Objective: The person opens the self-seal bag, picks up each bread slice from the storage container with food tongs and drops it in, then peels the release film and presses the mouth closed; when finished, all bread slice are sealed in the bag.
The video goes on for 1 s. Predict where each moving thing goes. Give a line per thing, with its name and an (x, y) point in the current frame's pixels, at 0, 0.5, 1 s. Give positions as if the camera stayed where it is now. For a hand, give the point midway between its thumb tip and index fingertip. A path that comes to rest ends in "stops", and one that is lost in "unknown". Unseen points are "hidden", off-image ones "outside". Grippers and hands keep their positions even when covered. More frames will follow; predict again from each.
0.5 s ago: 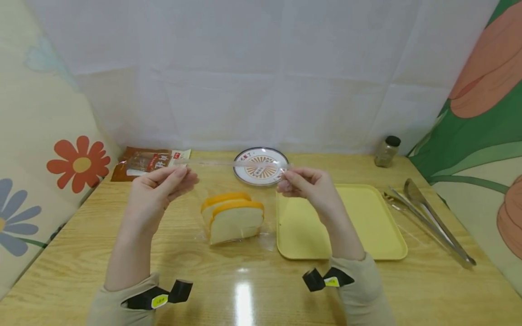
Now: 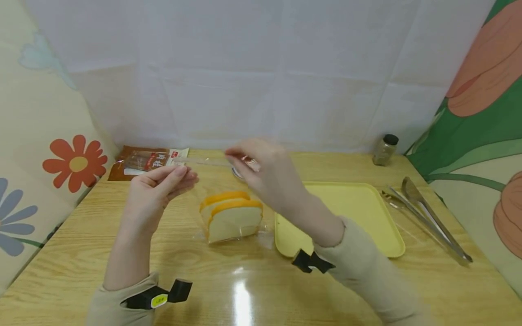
right hand: (214, 157) (183, 165) unknown

